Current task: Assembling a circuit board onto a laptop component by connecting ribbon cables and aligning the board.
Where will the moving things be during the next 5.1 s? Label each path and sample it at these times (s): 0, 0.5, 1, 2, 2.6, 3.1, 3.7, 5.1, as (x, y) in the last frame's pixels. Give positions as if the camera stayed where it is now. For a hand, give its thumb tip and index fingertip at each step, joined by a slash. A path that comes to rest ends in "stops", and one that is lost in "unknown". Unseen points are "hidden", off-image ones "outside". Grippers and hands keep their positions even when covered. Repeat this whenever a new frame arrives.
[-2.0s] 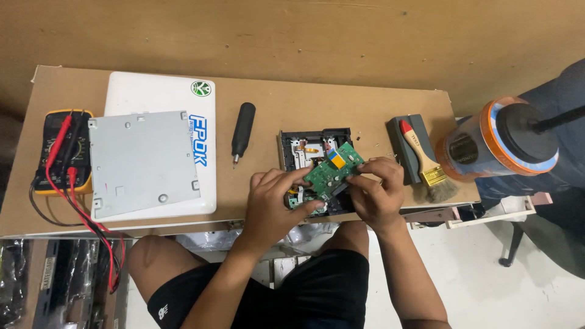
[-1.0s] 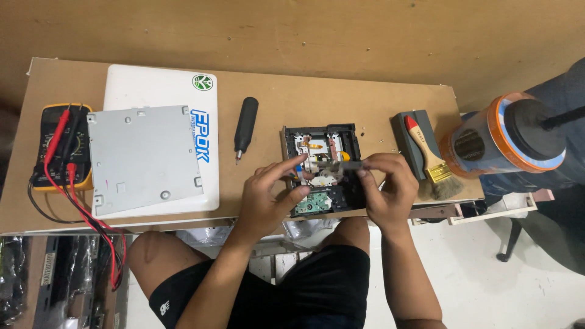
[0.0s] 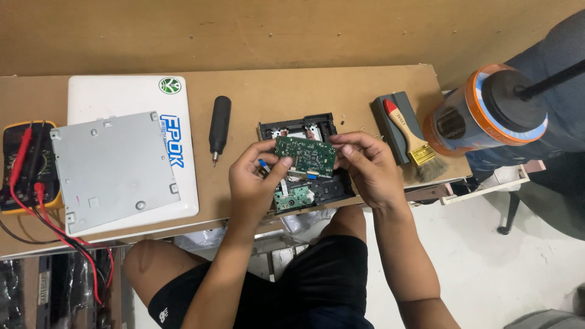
green circuit board: (305, 156) (305, 151) (318, 137) (354, 138) (362, 150) (360, 153) (364, 160) (363, 163)
left hand: (287, 159)/(274, 142) (270, 160)/(274, 144) (274, 164)/(272, 142) (283, 146)/(283, 139) (273, 138)/(280, 137) (282, 132)/(294, 131) (275, 140)/(289, 139) (275, 146)/(282, 144)
right hand: (342, 147)/(335, 136) (330, 149)/(332, 131) (342, 137)/(346, 121) (376, 149)/(383, 136) (387, 159)/(395, 146) (385, 161)/(392, 148) (389, 168)/(396, 155) (389, 170)/(395, 157)

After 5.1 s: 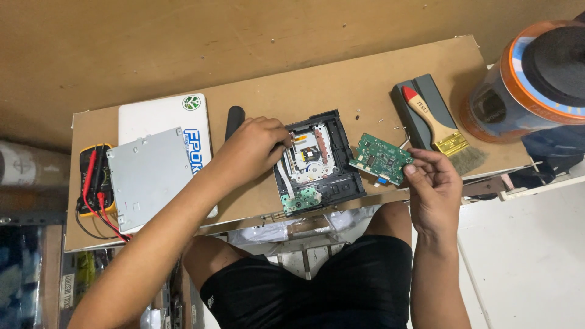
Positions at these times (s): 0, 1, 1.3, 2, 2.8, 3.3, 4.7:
green circuit board: (381, 159) (357, 113) (352, 111) (357, 109) stops
left hand: (281, 149)/(287, 147) (286, 144)/(290, 139) (282, 140)/(286, 137) (269, 152)/(274, 147) (271, 172)/(280, 153) (281, 175)/(283, 159) (283, 176)/(289, 163)
right hand: (407, 165)/(415, 151) (374, 124)/(378, 112) (364, 121)/(371, 108) (301, 142)/(297, 143) (295, 165)/(288, 159) (307, 169)/(308, 163) (304, 174)/(297, 164)

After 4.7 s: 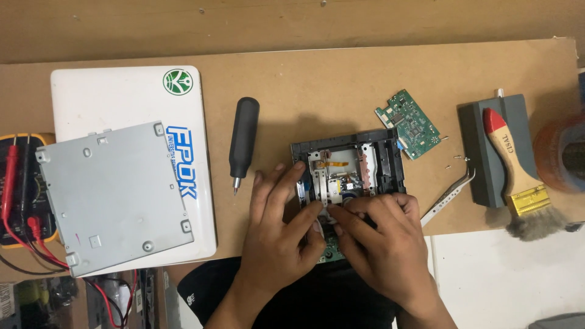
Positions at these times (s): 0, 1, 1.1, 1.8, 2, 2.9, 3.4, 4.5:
green circuit board: (409, 124) (409, 124) (409, 124) (409, 124) (409, 124) (409, 124) (409, 124) (395, 173)
left hand: (311, 225)/(321, 207) (315, 217)/(325, 206) (316, 217)/(325, 205) (317, 218)/(327, 205) (310, 222)/(323, 211) (304, 228)/(306, 215) (307, 229)/(310, 222) (315, 231)/(323, 213)
right hand: (338, 223)/(330, 209) (340, 233)/(335, 211) (340, 233)/(336, 210) (342, 230)/(340, 208) (354, 223)/(351, 201) (364, 214)/(365, 200) (440, 171)/(452, 139) (424, 222)/(413, 168)

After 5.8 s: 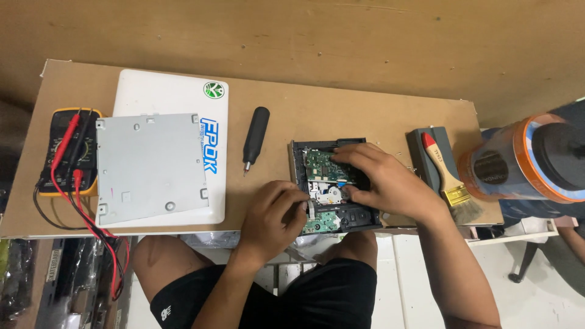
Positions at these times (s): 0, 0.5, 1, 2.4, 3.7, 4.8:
green circuit board: (329, 165) (329, 166) (333, 170) (344, 178) (353, 161) (372, 170)
white and yellow ribbon cables: (310, 207) (309, 206) (311, 206) (310, 208) (307, 210) (308, 223)
left hand: (305, 201)/(309, 199) (304, 201)/(309, 197) (300, 198)/(309, 197) (306, 210)/(311, 198) (312, 210)/(315, 207) (309, 228)/(305, 231)
right hand: (348, 189)/(333, 159) (347, 185)/(332, 160) (326, 195)/(344, 169) (367, 177)/(355, 174) (363, 169)/(363, 160) (377, 179)/(389, 170)

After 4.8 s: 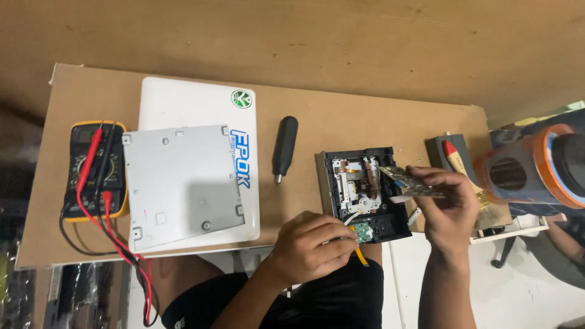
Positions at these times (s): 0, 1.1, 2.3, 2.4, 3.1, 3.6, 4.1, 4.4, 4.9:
green circuit board: (409, 181) (415, 201) (349, 189) (348, 189) (352, 185) (351, 185) (378, 178) (399, 192) (401, 207)
white and yellow ribbon cables: (355, 238) (359, 233) (359, 231) (359, 230) (360, 231) (360, 226) (361, 233) stops
left hand: (355, 242)/(354, 246) (356, 236)/(358, 236) (355, 231)/(358, 235) (354, 230)/(358, 235) (359, 238)/(358, 239) (357, 234)/(359, 237) (361, 236)/(359, 235) (364, 240)/(361, 233) (367, 210)/(364, 193)
right hand: (414, 190)/(428, 182) (426, 189)/(426, 174) (364, 190)/(364, 177) (363, 190)/(362, 176) (368, 184)/(369, 173) (365, 184)/(366, 171) (393, 176)/(398, 156) (394, 189)/(405, 171) (396, 188)/(391, 181)

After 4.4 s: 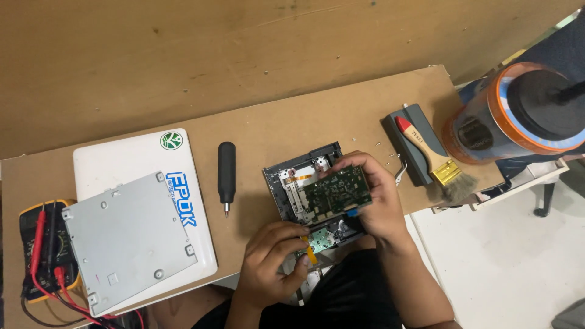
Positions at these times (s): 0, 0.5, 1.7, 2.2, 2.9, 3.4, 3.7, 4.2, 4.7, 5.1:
green circuit board: (336, 193) (343, 207) (322, 183) (318, 172) (302, 193) (303, 196) (328, 166) (301, 185) (307, 190) (300, 194)
left hand: (306, 254)/(306, 245) (304, 221)/(308, 200) (301, 214)/(308, 204) (306, 243)/(308, 238) (310, 253)/(309, 246) (312, 250)/(309, 247) (305, 248)/(307, 248) (308, 247)/(308, 248) (311, 248)/(309, 248) (306, 247)/(307, 248)
right hand: (332, 190)/(337, 170) (332, 190)/(327, 183) (331, 206)/(327, 148) (325, 199)/(321, 141) (319, 211)/(293, 166) (312, 209)/(292, 162) (336, 166)/(336, 139) (317, 200)/(316, 195) (329, 216)/(326, 203) (321, 212)/(315, 205)

